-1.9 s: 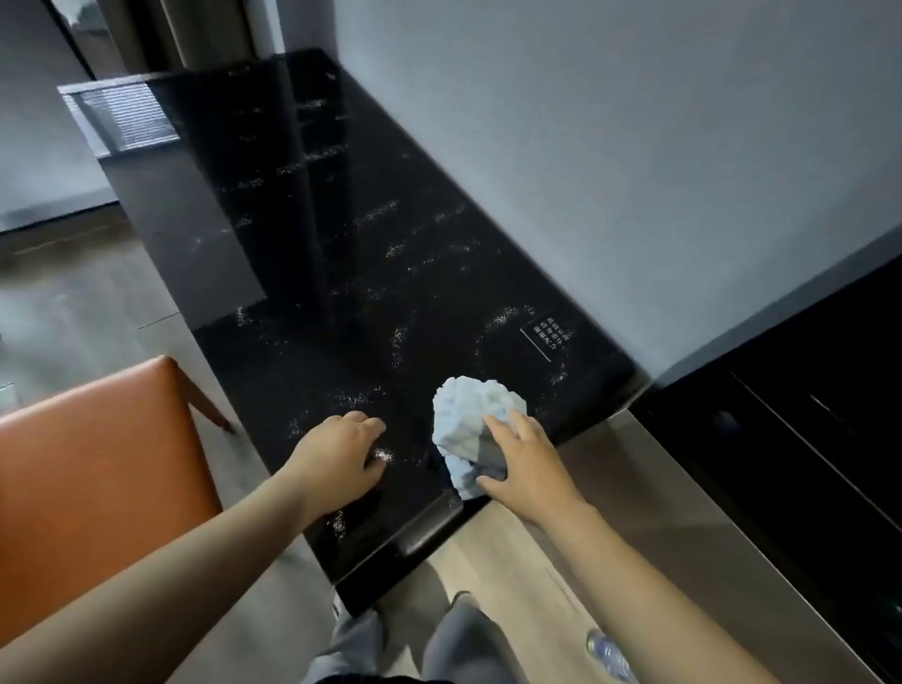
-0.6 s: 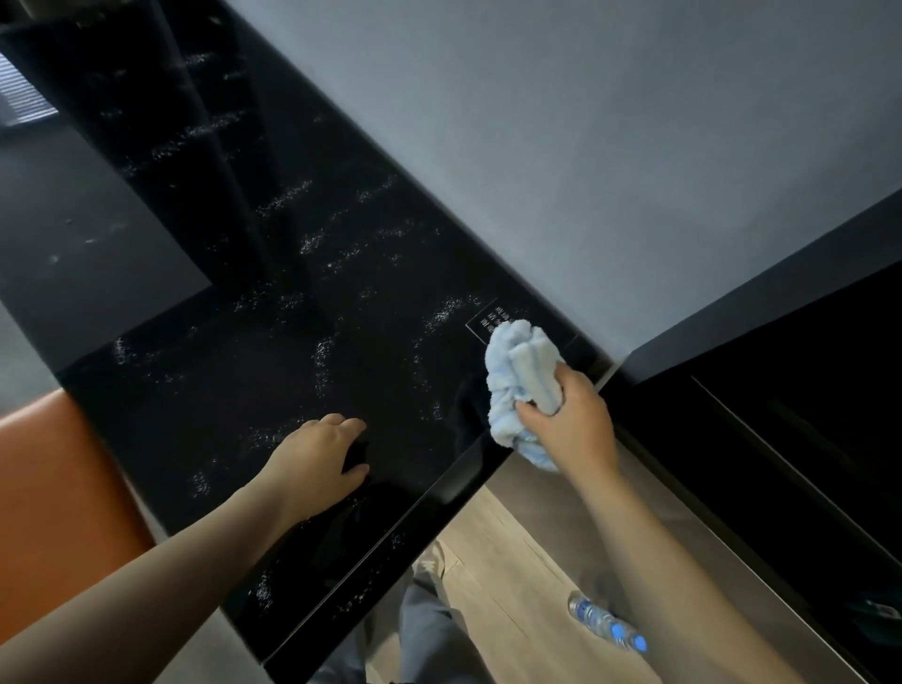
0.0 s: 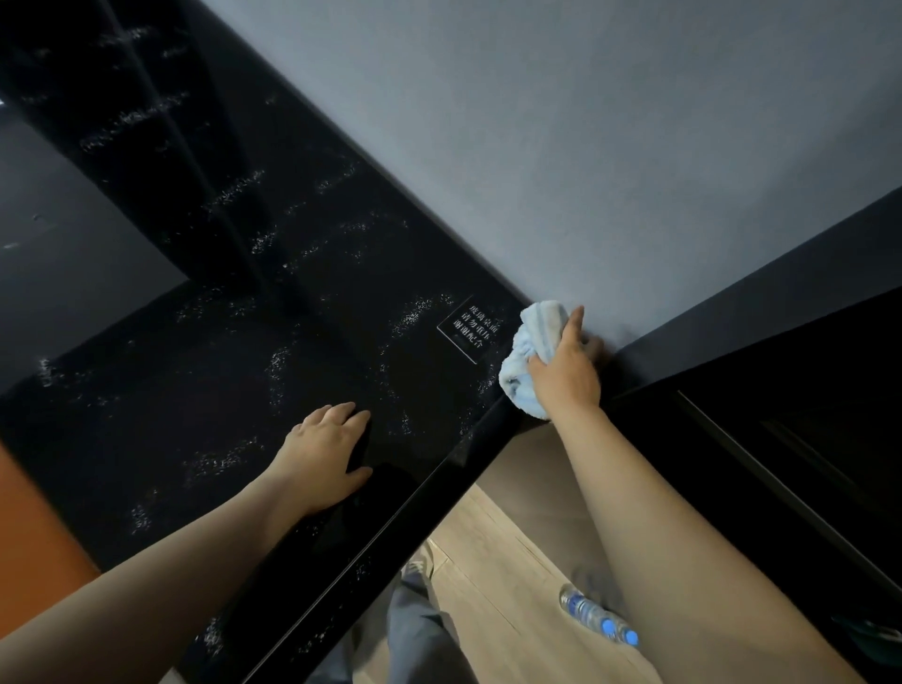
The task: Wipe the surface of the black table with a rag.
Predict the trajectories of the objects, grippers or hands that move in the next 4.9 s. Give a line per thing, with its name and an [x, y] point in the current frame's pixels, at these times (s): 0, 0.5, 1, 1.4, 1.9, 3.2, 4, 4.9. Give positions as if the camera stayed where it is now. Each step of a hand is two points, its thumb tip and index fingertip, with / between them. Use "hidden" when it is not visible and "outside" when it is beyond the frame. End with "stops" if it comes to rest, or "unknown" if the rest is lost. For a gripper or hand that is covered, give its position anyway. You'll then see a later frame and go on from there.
light blue rag: [540, 358] [542, 359] [539, 362] [523, 379] [492, 410] [399, 521] [292, 636] outside
left hand: [377, 464]/[369, 400] [383, 460]/[375, 394] [388, 464]/[378, 399] [377, 457]/[370, 404] [366, 477]/[365, 418] [215, 676]/[196, 546] [149, 675]/[199, 547] [130, 677]/[192, 552]
right hand: [531, 353]/[580, 306] [507, 337]/[554, 327] [515, 348]/[555, 327] [496, 369]/[531, 347] [466, 404]/[505, 382] [365, 517]/[412, 482] [254, 640]/[314, 600] outside

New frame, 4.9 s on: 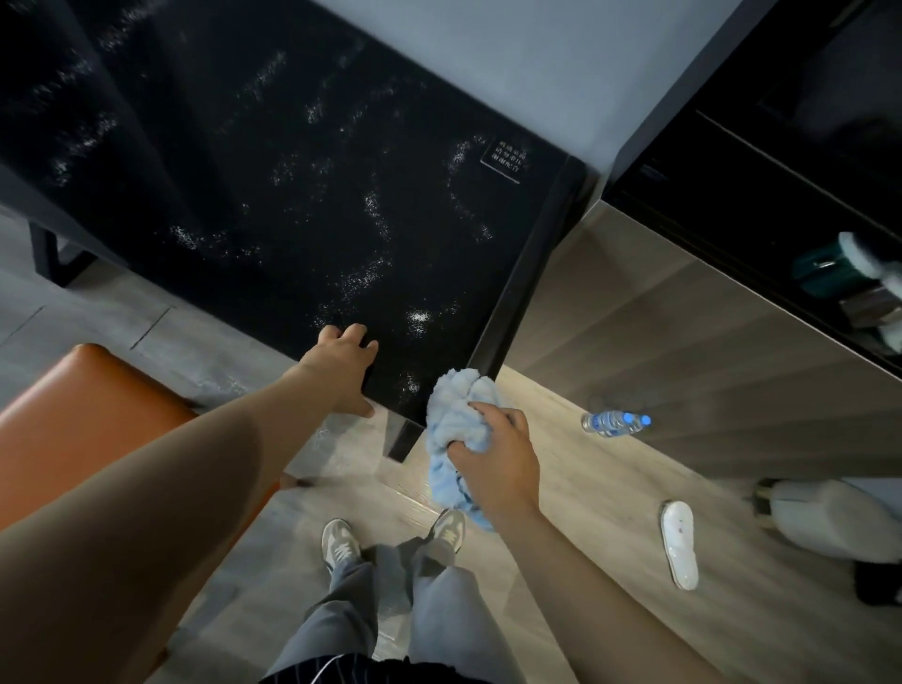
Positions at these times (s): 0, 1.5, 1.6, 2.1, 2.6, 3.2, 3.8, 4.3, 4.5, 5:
light blue rag: [464, 441] [553, 149] [548, 152] [538, 162] [522, 190] [505, 221] [480, 267] [458, 310] [452, 324] [440, 352]
left hand: [378, 410]/[377, 335] [446, 244]/[421, 167] [445, 245]/[421, 169] [446, 245]/[422, 169] [445, 247]/[421, 170] [426, 266]/[411, 200] [372, 328]/[342, 241] [346, 350]/[333, 256] stops
right hand: [454, 437]/[474, 399] [540, 137]/[551, 121] [531, 143]/[548, 122] [524, 154]/[537, 139] [507, 187]/[521, 166] [486, 221]/[502, 196] [457, 268]/[477, 239] [436, 313]/[458, 282] [429, 327]/[451, 294] [411, 356]/[436, 322]

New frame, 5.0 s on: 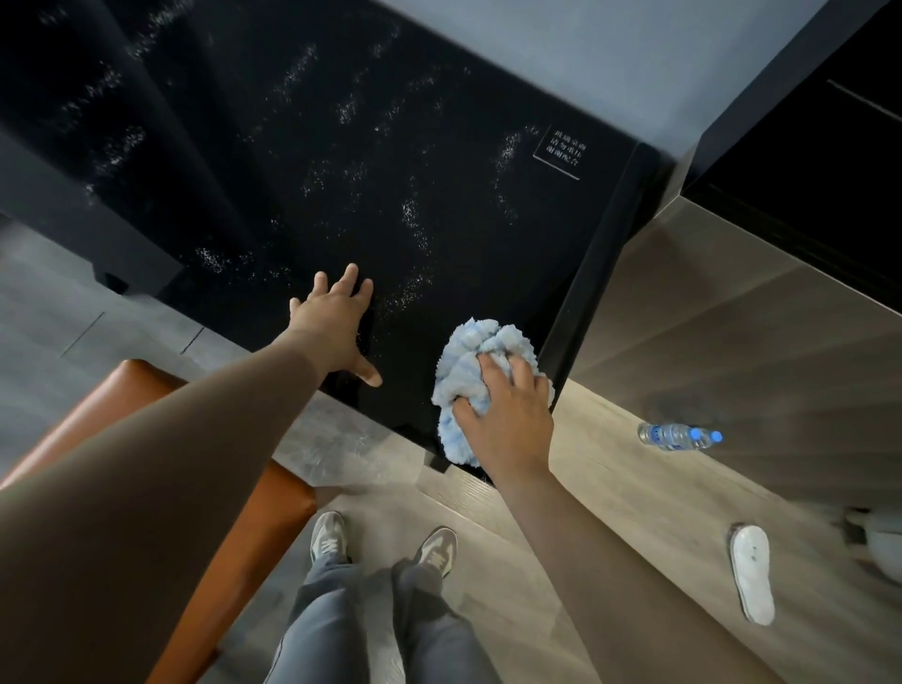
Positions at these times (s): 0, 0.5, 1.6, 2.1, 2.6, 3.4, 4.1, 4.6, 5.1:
light blue rag: [488, 388] [451, 454] [569, 239] [595, 155] [585, 114] [562, 133] [537, 181] [518, 221] [490, 272]
left hand: [377, 385]/[369, 276] [367, 387]/[365, 298] [425, 276]/[395, 219] [455, 229]/[409, 156] [453, 238]/[413, 152] [454, 237]/[414, 153] [453, 236]/[414, 150] [429, 249]/[399, 175] [376, 316]/[346, 232]
right hand: [454, 392]/[483, 351] [426, 463]/[454, 416] [558, 225]/[558, 216] [583, 140]/[585, 136] [572, 100]/[577, 92] [542, 127]/[554, 111] [515, 177]/[532, 151] [496, 218]/[511, 190] [464, 273]/[485, 241]

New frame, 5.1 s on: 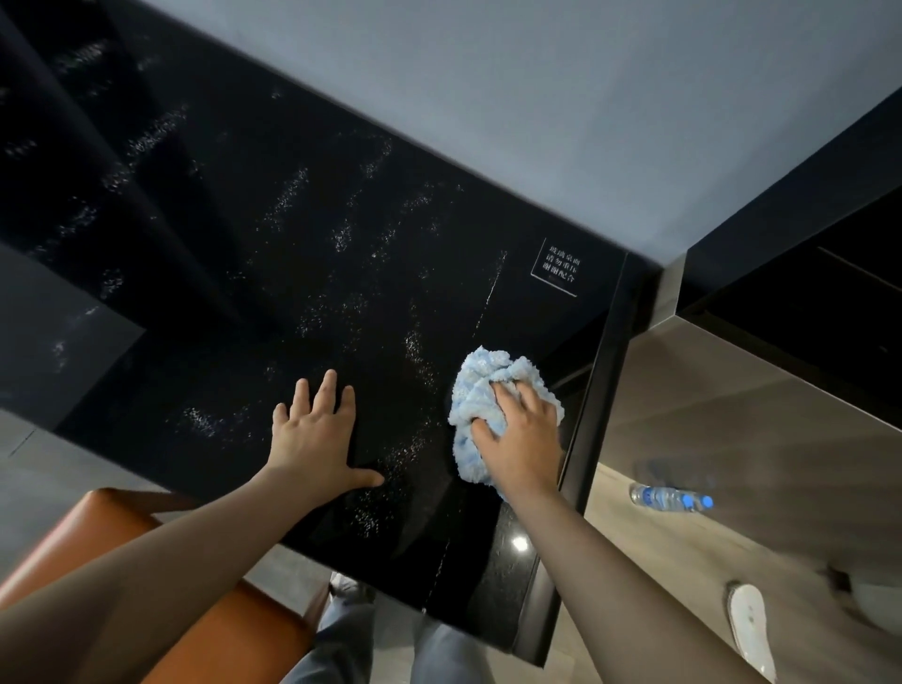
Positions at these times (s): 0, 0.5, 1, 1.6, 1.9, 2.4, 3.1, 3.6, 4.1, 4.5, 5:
light blue rag: [502, 413] [480, 475] [470, 505] [447, 559] [429, 620] [445, 616] [507, 367] [527, 233] [520, 210] [515, 222] [506, 245]
left hand: [387, 476]/[349, 378] [375, 482]/[348, 383] [345, 544]/[311, 454] [345, 549]/[310, 455] [338, 556]/[312, 457] [281, 579]/[280, 504] [310, 438]/[310, 391] [388, 338]/[360, 269] [381, 355]/[358, 271] stops
right hand: [476, 417]/[494, 378] [451, 476]/[474, 434] [438, 512]/[461, 464] [415, 572]/[442, 520] [393, 630]/[425, 566] [423, 619]/[453, 556] [490, 356]/[509, 320] [519, 222]/[520, 219] [506, 193]/[513, 199] [499, 210]/[508, 211] [489, 234]/[505, 219]

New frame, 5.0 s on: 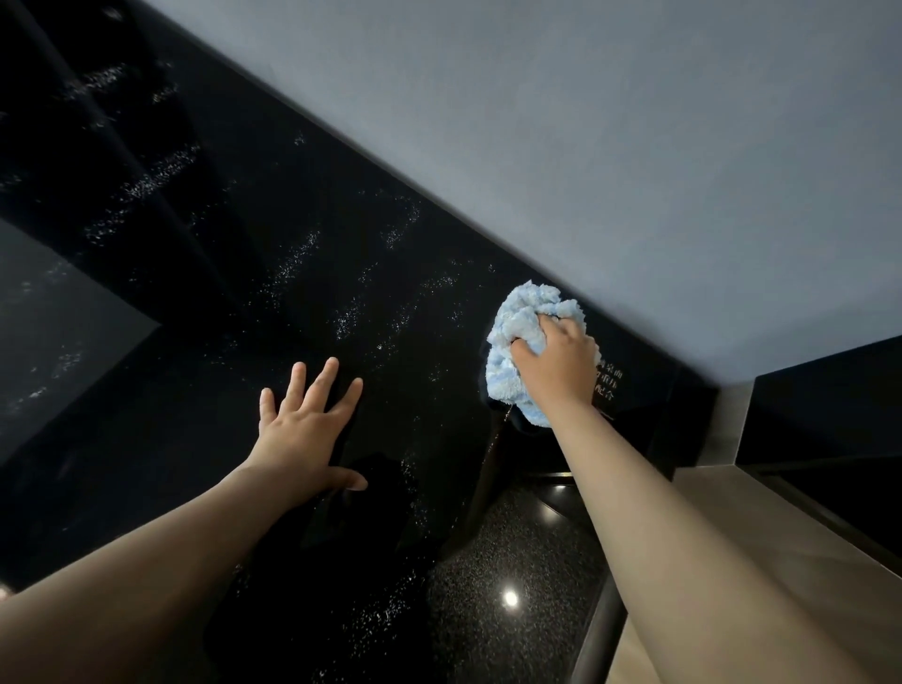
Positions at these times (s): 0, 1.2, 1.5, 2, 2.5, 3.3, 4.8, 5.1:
light blue rag: [537, 350] [463, 502] [446, 542] [399, 635] outside outside [509, 372] [515, 304]
left hand: [369, 480]/[356, 372] [265, 654]/[265, 520] [250, 681]/[247, 530] [248, 674]/[249, 528] [250, 673]/[252, 523] [253, 673]/[256, 521] [309, 467]/[273, 369] [334, 462]/[289, 342]
right hand: [519, 337]/[540, 316] [435, 498]/[468, 456] [416, 538]/[450, 490] [365, 635]/[408, 577] outside/[377, 633] outside [499, 354]/[517, 324] [502, 292]/[509, 288]

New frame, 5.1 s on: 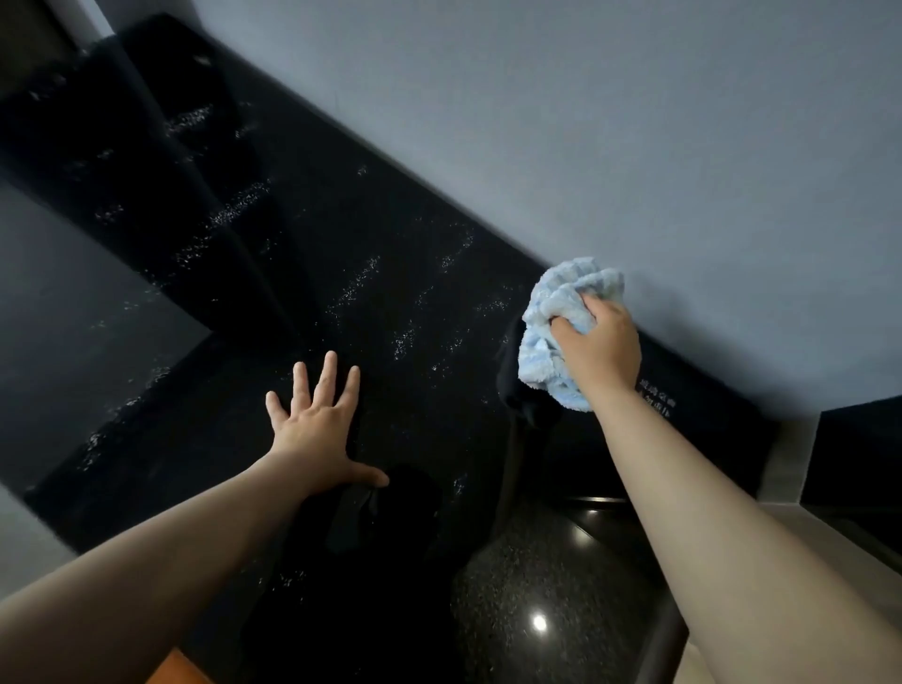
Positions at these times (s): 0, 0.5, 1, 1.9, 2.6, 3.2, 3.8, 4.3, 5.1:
light blue rag: [569, 331] [569, 308] [558, 324] [521, 386] [483, 455] [443, 537] [385, 632] [362, 666] outside
left hand: [392, 479]/[352, 361] [391, 483]/[352, 361] [391, 483]/[352, 361] [389, 480]/[354, 362] [295, 586]/[266, 451] [243, 640]/[206, 499] [223, 654]/[197, 518] [210, 668]/[187, 542] [211, 664]/[190, 542]
right hand: [556, 319]/[563, 315] [556, 293]/[580, 269] [539, 314]/[566, 288] [496, 378]/[526, 343] [453, 452]/[486, 407] [409, 538]/[444, 481] [350, 642]/[390, 567] [326, 677]/[371, 604] outside

